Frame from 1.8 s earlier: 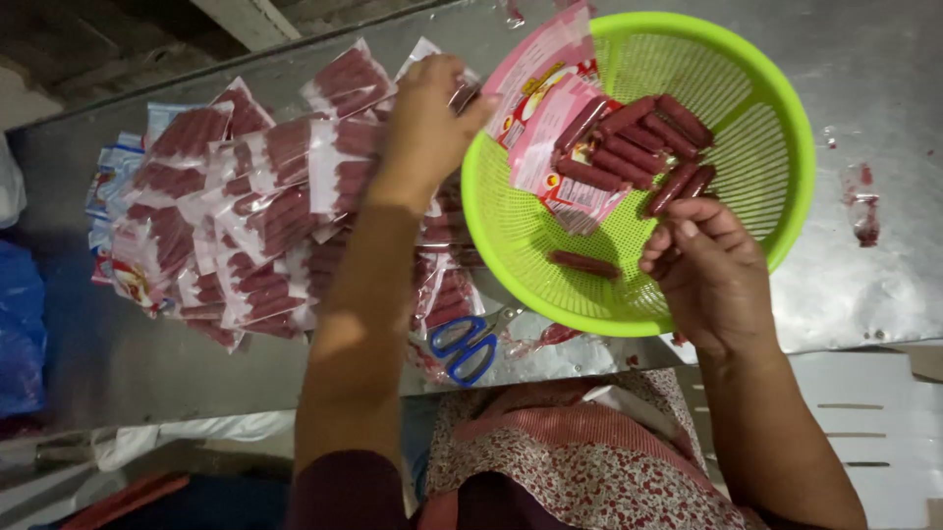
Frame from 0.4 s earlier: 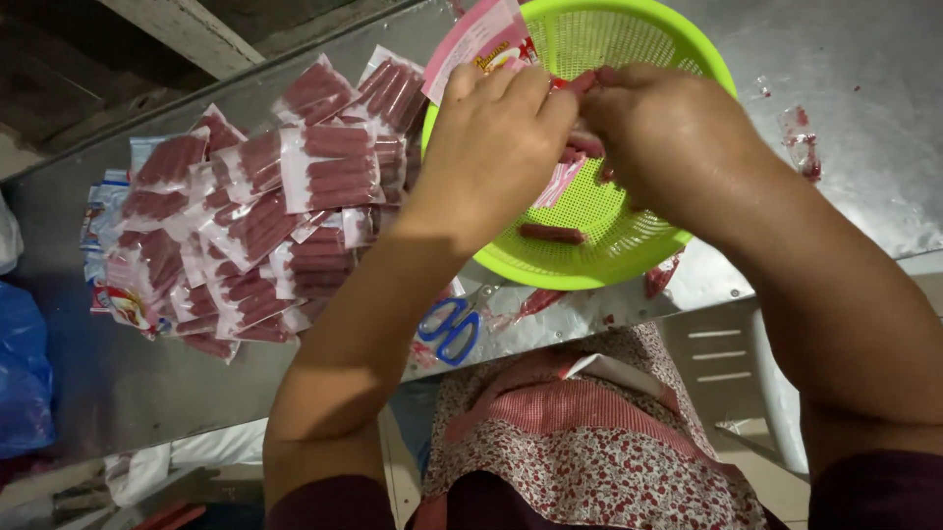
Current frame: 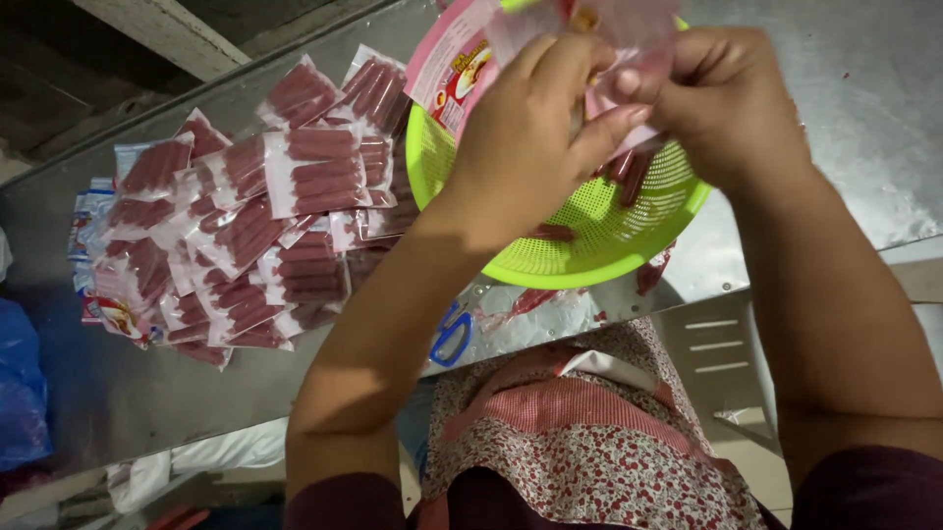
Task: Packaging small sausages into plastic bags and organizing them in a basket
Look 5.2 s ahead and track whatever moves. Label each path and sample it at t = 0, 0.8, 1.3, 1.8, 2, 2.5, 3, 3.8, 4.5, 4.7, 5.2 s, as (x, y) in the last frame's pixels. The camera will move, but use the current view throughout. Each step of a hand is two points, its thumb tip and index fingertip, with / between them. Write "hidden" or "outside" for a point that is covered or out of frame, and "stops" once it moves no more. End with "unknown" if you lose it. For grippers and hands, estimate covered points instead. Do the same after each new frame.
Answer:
pink printed plastic bag with clear side: (607, 66) (808, 155) (819, 233) (791, 235) (796, 248) (834, 187) (616, 144) (553, 178) (547, 200) (547, 198) (541, 205)
bunch of small red sausages: (631, 174) (631, 174) (631, 143) (634, 133) (608, 98) (550, 199) (513, 191) (494, 204) (516, 222) (520, 201) (534, 214)
left hand: (635, 114)/(604, 66) (526, 227)/(541, 229) (629, 170)/(612, 143) (620, 164)/(648, 127) (611, 138)/(616, 62) (536, 206)/(558, 191) (533, 207)/(535, 152) (509, 210)/(521, 182) (525, 222)/(550, 197) (530, 218)/(544, 183) (533, 203)/(539, 183)
right hand: (613, 81)/(625, 95) (886, 133)/(899, 163) (896, 226)/(914, 216) (862, 222)/(870, 215) (865, 227)/(873, 219) outside/(931, 150) (643, 124)/(630, 93) (539, 169)/(524, 153) (550, 169)/(540, 160) (553, 169)/(538, 160) (541, 163)/(526, 162)

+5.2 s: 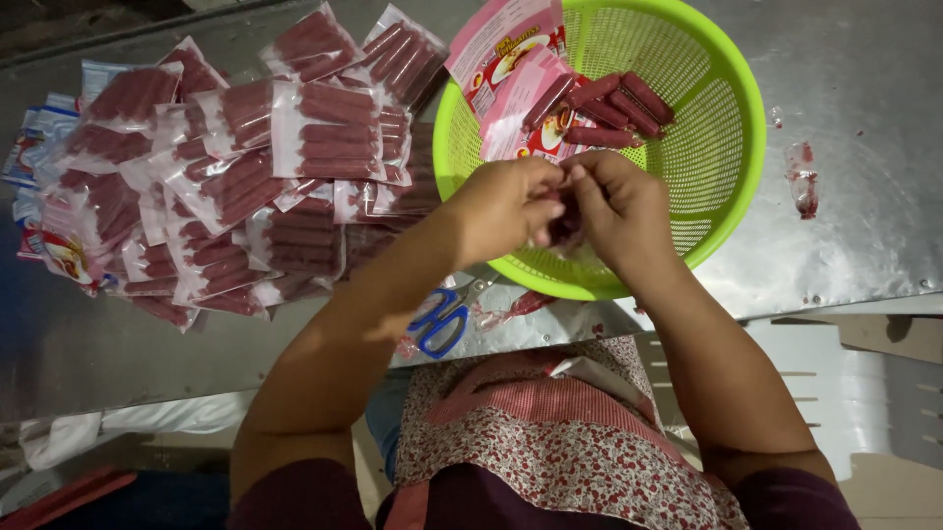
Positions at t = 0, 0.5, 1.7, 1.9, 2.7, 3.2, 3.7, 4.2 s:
pink printed plastic bag with clear side: (564, 213) (563, 213) (561, 193) (575, 191) (568, 184) (566, 185) (563, 197) (560, 200)
bunch of small red sausages: (561, 224) (562, 210) (562, 199) (575, 191) (573, 185) (568, 188) (567, 201) (563, 202)
left hand: (560, 212)/(568, 191) (533, 189)/(551, 173) (527, 152)/(538, 115) (521, 171)/(538, 130) (535, 192)/(516, 185) (513, 241)/(509, 190) (497, 243)/(447, 223) (500, 264)/(482, 245)
right hand: (579, 172)/(562, 169) (622, 148)/(613, 113) (624, 156)/(562, 145) (625, 139)/(548, 151) (644, 164)/(573, 122) (626, 174)/(551, 159) (619, 185)/(549, 167) (642, 167)/(546, 154)

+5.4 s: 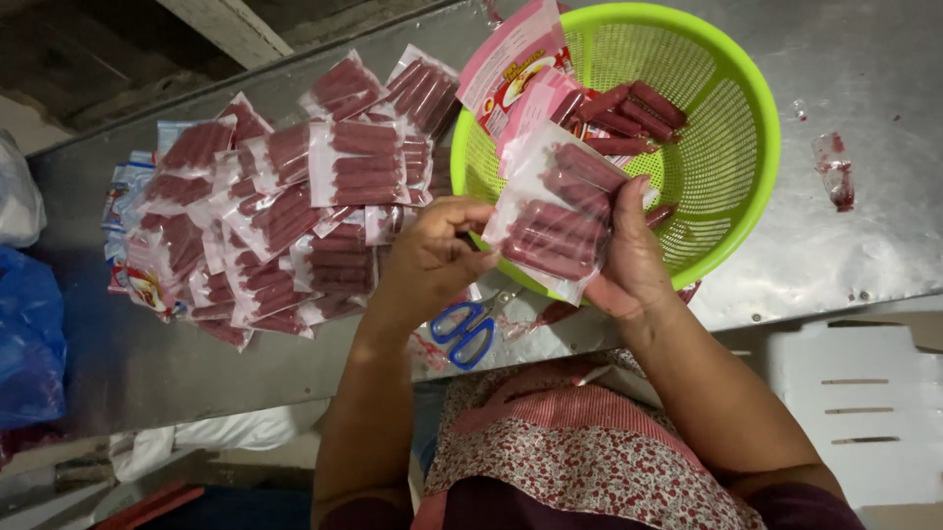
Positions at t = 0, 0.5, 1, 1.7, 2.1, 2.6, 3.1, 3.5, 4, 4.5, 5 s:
pink printed plastic bag with clear side: (560, 211) (550, 233) (538, 240) (547, 238) (538, 262) (398, 143) (373, 140) (357, 162) stops
pink printed plastic bag with clear side: (514, 68) (514, 68) (514, 68) (514, 68) (514, 68) (514, 68) (514, 68) (512, 74) (516, 93) (534, 204) (643, 108)
bunch of small red sausages: (564, 215) (551, 236) (543, 242) (554, 240) (543, 264) (402, 143) (384, 149) (364, 163) stops
left hand: (502, 264)/(491, 214) (498, 300)/(482, 286) (497, 306)/(475, 295) (494, 300)/(480, 287) (516, 271)/(497, 233) (360, 121)/(359, 131) (384, 89)/(384, 73) (473, 82)/(464, 85) (493, 134)/(509, 119) (521, 204)/(539, 188) (623, 119)/(626, 91)
right hand: (647, 172)/(548, 180) (623, 189)/(542, 188) (603, 190)/(523, 194) (611, 184)/(536, 190) (604, 218)/(532, 218) (606, 242)/(600, 192) (638, 226)/(629, 203) (634, 231)/(625, 215) (601, 184)/(599, 154) (566, 200)/(550, 172) (654, 117)/(664, 121)

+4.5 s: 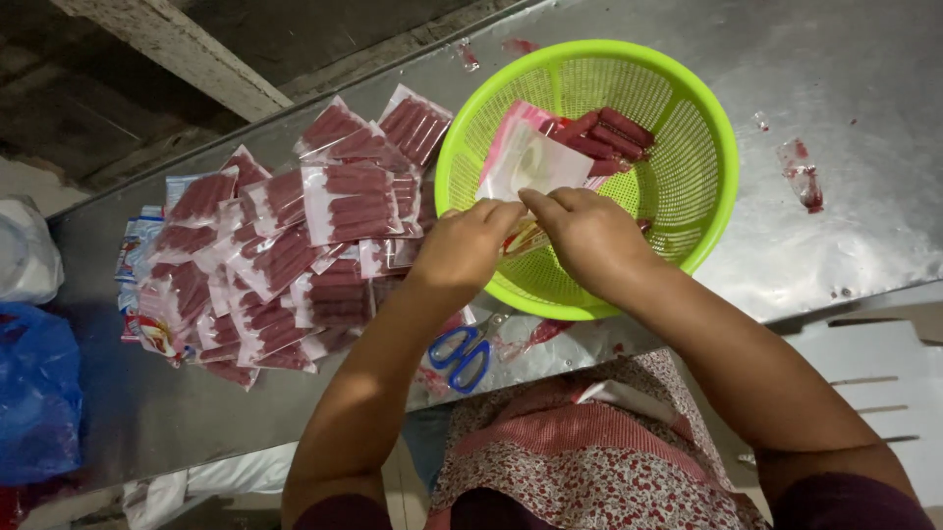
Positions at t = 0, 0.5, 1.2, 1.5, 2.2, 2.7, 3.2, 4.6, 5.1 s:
pink printed plastic bag with clear side: (519, 228) (604, 135) (733, 149) (766, 204) (757, 222) (755, 224) (623, 294) (867, 193) (857, 192)
translucent empty plastic bag: (533, 166) (533, 166) (533, 166) (533, 166) (570, 194) (551, 181) (557, 186) (541, 190) (541, 190)
bunch of small red sausages: (589, 143) (592, 149) (597, 157) (583, 160) (564, 140) (544, 99) (508, 110) (632, 212) (576, 217)
left hand: (506, 230)/(522, 213) (581, 148)/(580, 123) (621, 122)/(618, 76) (600, 173)/(591, 123) (587, 158)/(586, 105) (579, 131)/(568, 30) (558, 118)/(511, 50) (648, 237)/(657, 176) (615, 237)/(660, 202)
right hand: (547, 222)/(530, 198) (616, 143)/(625, 145) (818, 119)/(840, 112) (867, 187)/(873, 187) (851, 206)/(854, 209) (849, 212)/(858, 214) (679, 255)/(675, 183) outside outside

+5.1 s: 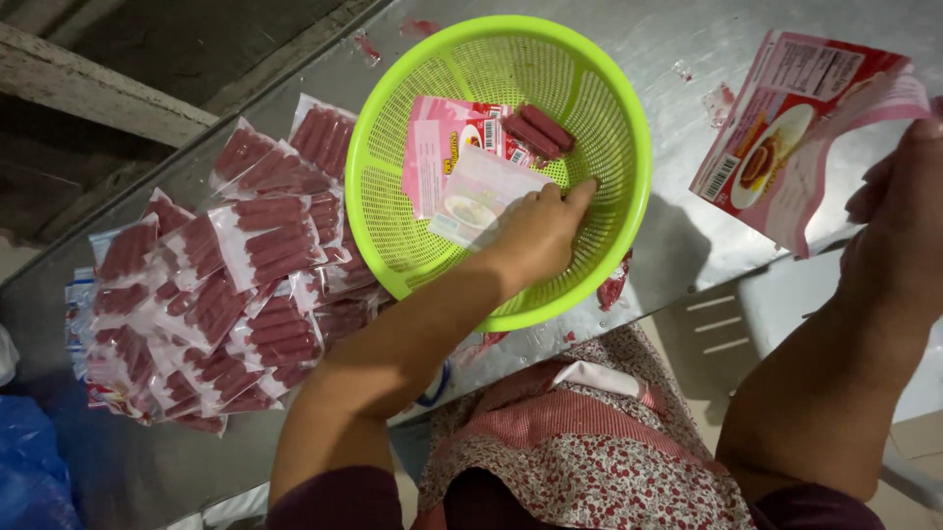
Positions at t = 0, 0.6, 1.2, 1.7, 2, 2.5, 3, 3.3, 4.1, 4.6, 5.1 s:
pink printed plastic bag with clear side: (796, 140) (532, 162) (489, 217) (491, 222) (488, 225) (464, 246) (445, 256) (436, 271) (425, 285) (426, 293) (418, 286)
bunch of small red sausages: (513, 209) (431, 237) (452, 262) (475, 229) (481, 226) (470, 258) (460, 269) (449, 285) (429, 293) (424, 304) (415, 303)
left hand: (551, 231)/(592, 184) (424, 234)/(434, 171) (423, 273)/(450, 214) (478, 263)/(468, 214) (461, 242)/(458, 207) (438, 248)/(443, 237) (394, 273)/(402, 233) (360, 354)/(366, 259) (413, 374)/(382, 281) (387, 374)/(395, 336) (405, 333)/(383, 310)
right hand: (929, 128)/(904, 125) (559, 127)/(534, 111) (469, 197)/(457, 183) (475, 208)/(463, 198) (467, 206)/(459, 198) (443, 247)/(430, 244) (451, 249)/(410, 193) (455, 243)/(421, 247) (440, 255)/(438, 276) (460, 260)/(457, 279) (440, 253)/(446, 299)

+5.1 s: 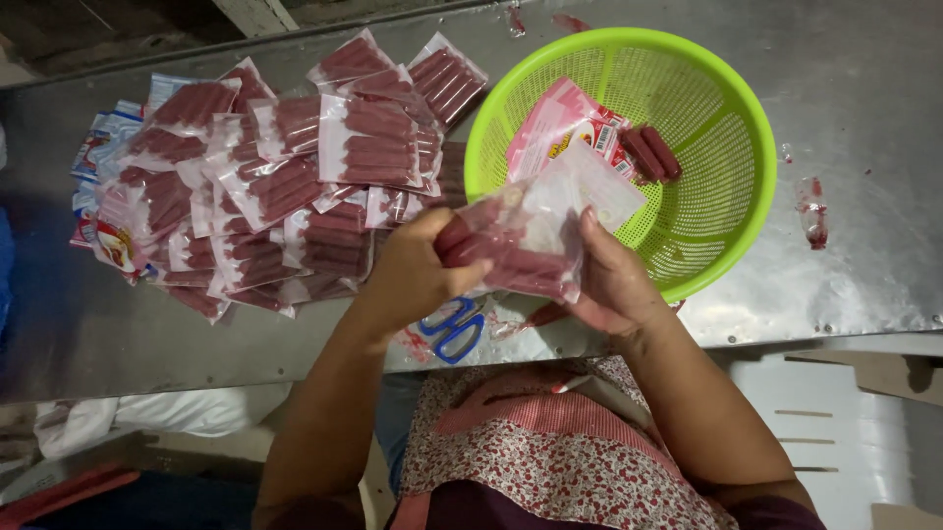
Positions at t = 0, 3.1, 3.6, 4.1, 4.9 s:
pink printed plastic bag with clear side: (516, 238) (314, 138) stops
bunch of small red sausages: (505, 253) (322, 134) stops
pair of small red sausages: (650, 153) (650, 153) (650, 153) (629, 153) (493, 167)
left hand: (486, 277)/(470, 249) (360, 175)/(359, 165) (431, 268)/(431, 258) (431, 283)/(431, 272) (436, 284)/(434, 273)

